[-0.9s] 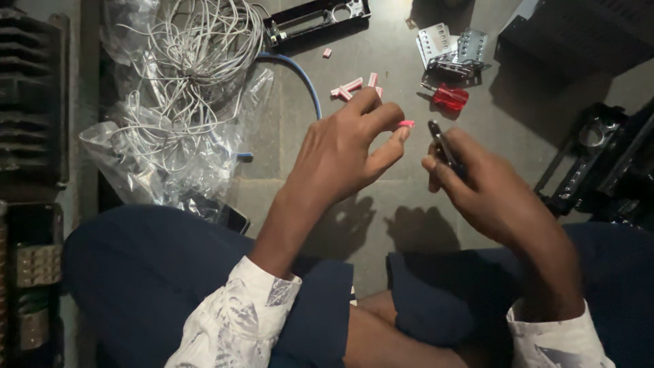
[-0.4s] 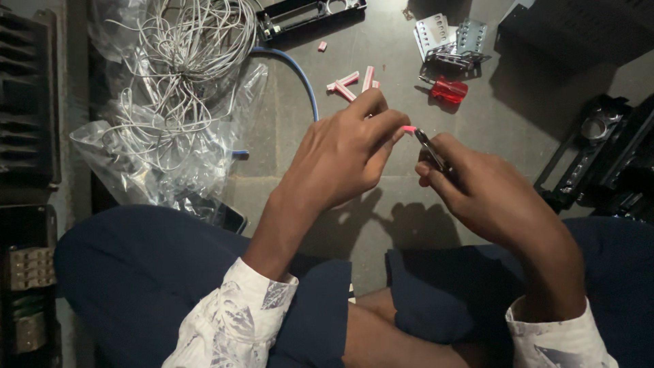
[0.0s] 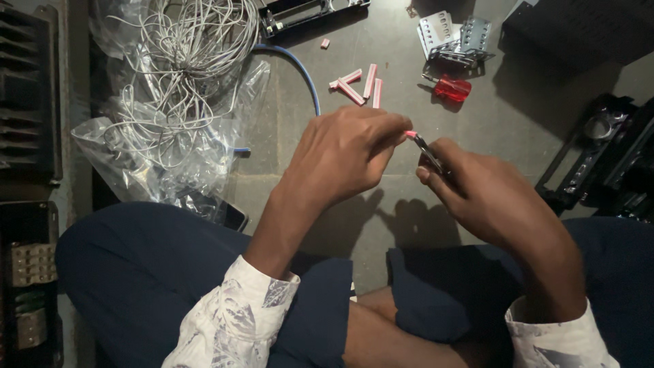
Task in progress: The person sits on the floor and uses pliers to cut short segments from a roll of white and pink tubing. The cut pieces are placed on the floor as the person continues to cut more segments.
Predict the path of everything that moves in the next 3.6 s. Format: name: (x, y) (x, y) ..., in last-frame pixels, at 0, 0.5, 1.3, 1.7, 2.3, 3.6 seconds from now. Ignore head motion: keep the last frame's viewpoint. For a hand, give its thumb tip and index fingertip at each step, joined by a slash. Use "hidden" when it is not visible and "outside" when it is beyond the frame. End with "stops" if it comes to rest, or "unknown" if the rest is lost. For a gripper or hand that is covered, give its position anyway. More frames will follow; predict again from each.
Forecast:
blue-handled cutting pliers: (433, 158) (420, 170) (425, 163) (427, 158) (448, 175) (468, 137)
length of white and pink tubing: (410, 134) (398, 147) (399, 135) (405, 128) (404, 147) (417, 123)
left hand: (400, 137)/(404, 125) (388, 144)/(389, 142) (395, 136)/(396, 126) (403, 129)/(406, 113) (432, 156)/(397, 139) (414, 126)/(420, 129)
right hand: (421, 176)/(439, 178) (410, 184)/(428, 186) (399, 170)/(409, 191) (402, 161)/(410, 186) (426, 180)/(428, 200) (431, 129)/(436, 113)

